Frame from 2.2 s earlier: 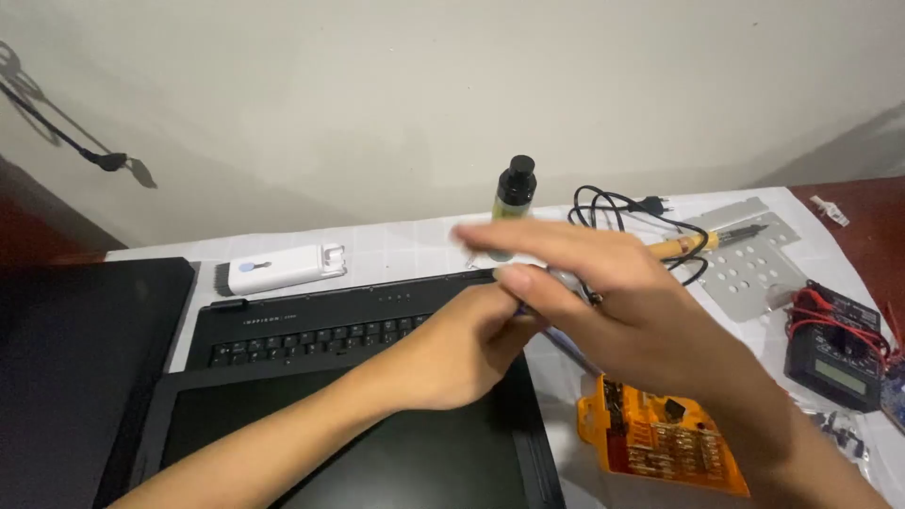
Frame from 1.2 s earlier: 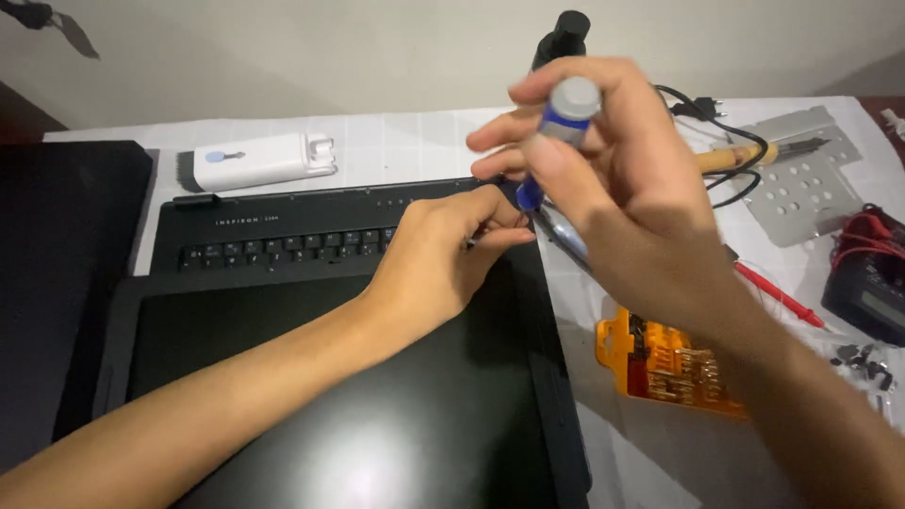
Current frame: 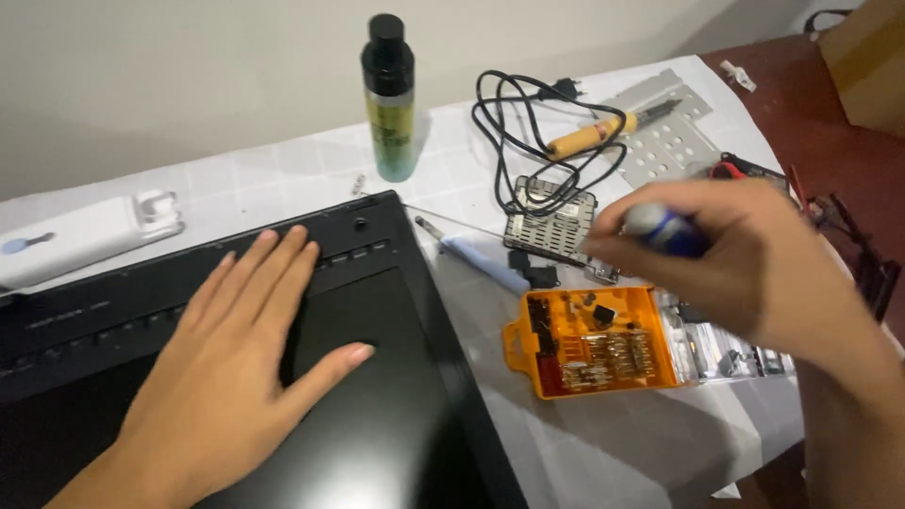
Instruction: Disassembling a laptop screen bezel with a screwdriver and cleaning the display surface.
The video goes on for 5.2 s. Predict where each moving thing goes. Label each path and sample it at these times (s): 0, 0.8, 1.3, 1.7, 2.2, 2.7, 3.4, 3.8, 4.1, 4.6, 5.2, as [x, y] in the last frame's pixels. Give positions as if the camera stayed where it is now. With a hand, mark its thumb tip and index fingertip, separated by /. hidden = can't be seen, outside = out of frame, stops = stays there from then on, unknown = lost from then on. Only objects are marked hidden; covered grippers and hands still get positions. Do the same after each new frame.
blue and gray screwdriver: [676, 236] [620, 288] [600, 303] [612, 295] [592, 303] [595, 303] [578, 318] [588, 326] [575, 318] [600, 296] [581, 337]
right hand: [604, 258]/[599, 264] [573, 294]/[555, 306] [586, 319]/[586, 341] [592, 304]/[623, 320] [566, 303]/[592, 329] [580, 304]/[615, 320] [578, 325]/[544, 333] [592, 332]/[597, 343] [557, 324]/[562, 336] [565, 310]/[556, 326] [582, 349]/[581, 355]

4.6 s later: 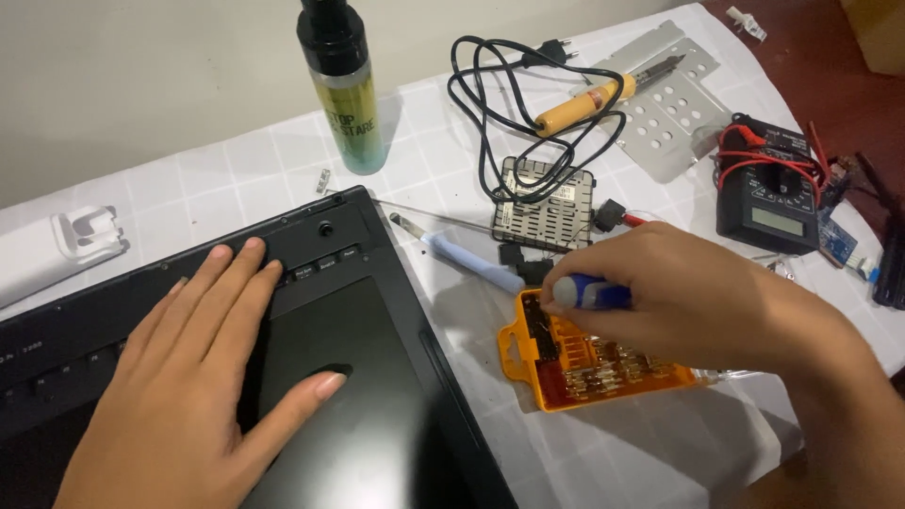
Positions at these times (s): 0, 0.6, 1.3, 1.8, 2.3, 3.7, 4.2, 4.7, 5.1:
blue and gray screwdriver: [602, 294] [584, 340] [584, 338] [634, 304] [584, 326] [235, 259] [269, 258] [270, 253] [293, 253]
left hand: [330, 384]/[274, 263] [327, 383]/[272, 264] [114, 353]/[115, 284] [179, 405]/[174, 302] [173, 374]/[203, 324] [121, 327]/[130, 299] [155, 330]/[138, 287] [162, 334]/[141, 307] [158, 344]/[178, 331]
right hand: [563, 313]/[554, 330] [584, 353]/[584, 359] [584, 356]/[578, 341] [588, 317]/[579, 322] [581, 330]/[549, 342] [175, 304]/[217, 331] [216, 302]/[237, 323] [212, 302]/[234, 329] [201, 262]/[229, 296]

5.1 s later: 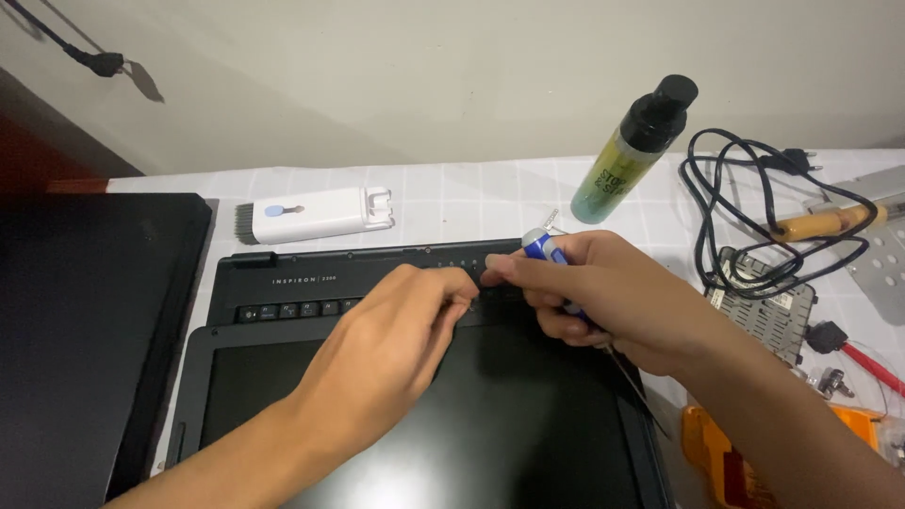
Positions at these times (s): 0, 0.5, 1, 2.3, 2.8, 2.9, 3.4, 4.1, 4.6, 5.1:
blue and gray screwdriver: [561, 273] [562, 269] [574, 190] [512, 172] [501, 211] [513, 208] [490, 225] [492, 243] [526, 236] [501, 233]
left hand: [452, 309]/[466, 304] [484, 326]/[474, 338] [466, 301]/[478, 279] [498, 295]/[512, 294] [495, 296]/[498, 300] [496, 294]/[508, 295] [492, 299]/[503, 296] [487, 293]/[507, 293] [491, 294]/[496, 290] [489, 295]/[502, 286]
right hand: [497, 258]/[487, 288] [493, 249]/[487, 285] [595, 107]/[521, 132] [473, 156]/[470, 154] [502, 193]/[410, 168] [494, 211]/[439, 108] [487, 231]/[447, 150] [473, 221]/[396, 122] [456, 225]/[437, 143] [454, 200]/[439, 149]

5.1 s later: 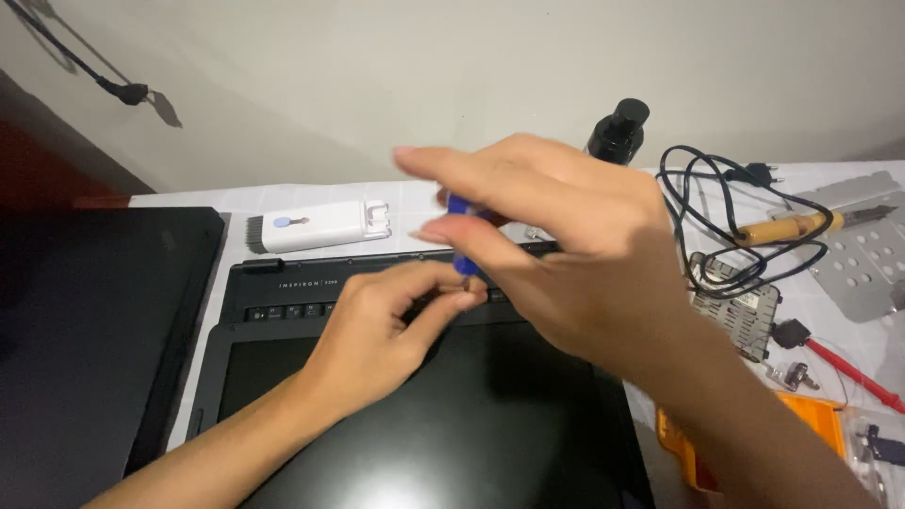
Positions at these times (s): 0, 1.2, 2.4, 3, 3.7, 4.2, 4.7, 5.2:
blue and gray screwdriver: [464, 233] hidden hidden hidden hidden [432, 234] [466, 222] [443, 246]
left hand: [469, 296]/[480, 288] [517, 233]/[537, 182] [531, 271]/[538, 249] [509, 199]/[516, 213] [519, 226]/[547, 224] [516, 232]/[511, 221] [483, 239]/[504, 227] [445, 268]/[452, 253]
right hand: [426, 207]/[410, 166] [417, 231]/[395, 185] [442, 211]/[421, 176] [437, 230]/[416, 194] [413, 239]/[395, 203] [425, 223]/[386, 173] [468, 178]/[455, 148] [445, 216]/[384, 174]

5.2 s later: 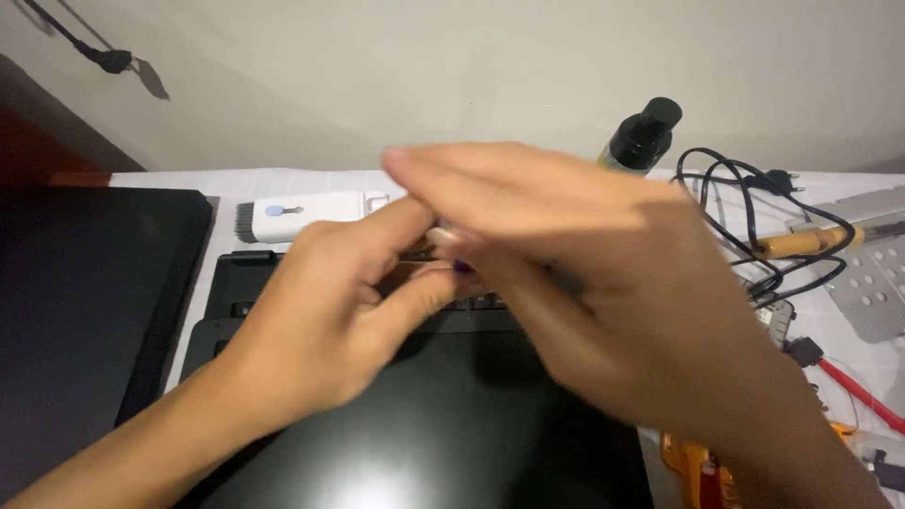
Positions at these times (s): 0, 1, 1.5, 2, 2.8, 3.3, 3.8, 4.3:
blue and gray screwdriver: [458, 254] [483, 241] [443, 239] [485, 223] [469, 274] [481, 250] [482, 240] outside
left hand: [457, 276]/[465, 259] [485, 288]/[487, 282] [473, 281]/[487, 292] [500, 278]/[497, 268] [489, 293]/[480, 312] [491, 286]/[500, 251] [486, 276]/[443, 289] [489, 382]/[446, 267]
right hand: [467, 226]/[398, 173] [429, 234]/[505, 207] [427, 228]/[452, 244] [432, 199]/[445, 178] [470, 250]/[417, 218] [454, 210]/[459, 196] [486, 223]/[441, 152] outside

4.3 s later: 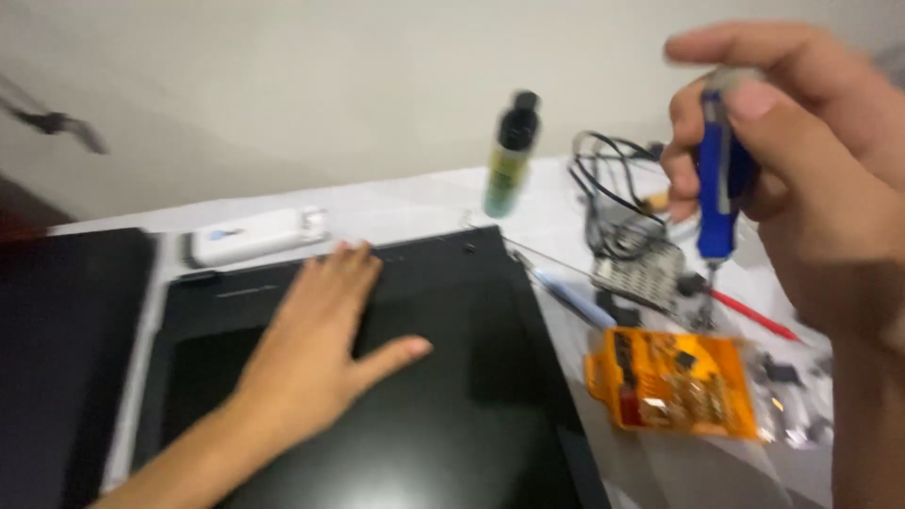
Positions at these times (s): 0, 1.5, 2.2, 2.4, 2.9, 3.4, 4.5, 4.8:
blue and gray screwdriver: [721, 184] [659, 360] [684, 348] [688, 340] [356, 262] [318, 255] [338, 260] [353, 253]
laptop screen with black bezel: [361, 403] [387, 379] [377, 374] [381, 383] [403, 402] [395, 399] [402, 392] [403, 393]
left hand: [425, 350]/[376, 258] [416, 306]/[380, 238] [418, 306]/[388, 238] [356, 301]/[345, 239] [341, 354]/[289, 241] [336, 344]/[288, 242] [325, 335]/[299, 264] [297, 311]/[288, 279]
right hand: [731, 100]/[676, 48] [635, 353]/[629, 347] [648, 348]/[640, 361] [632, 345]/[624, 356] [319, 287]/[336, 298] [301, 273]/[311, 288] [305, 289]/[316, 284] [313, 297]/[327, 278]

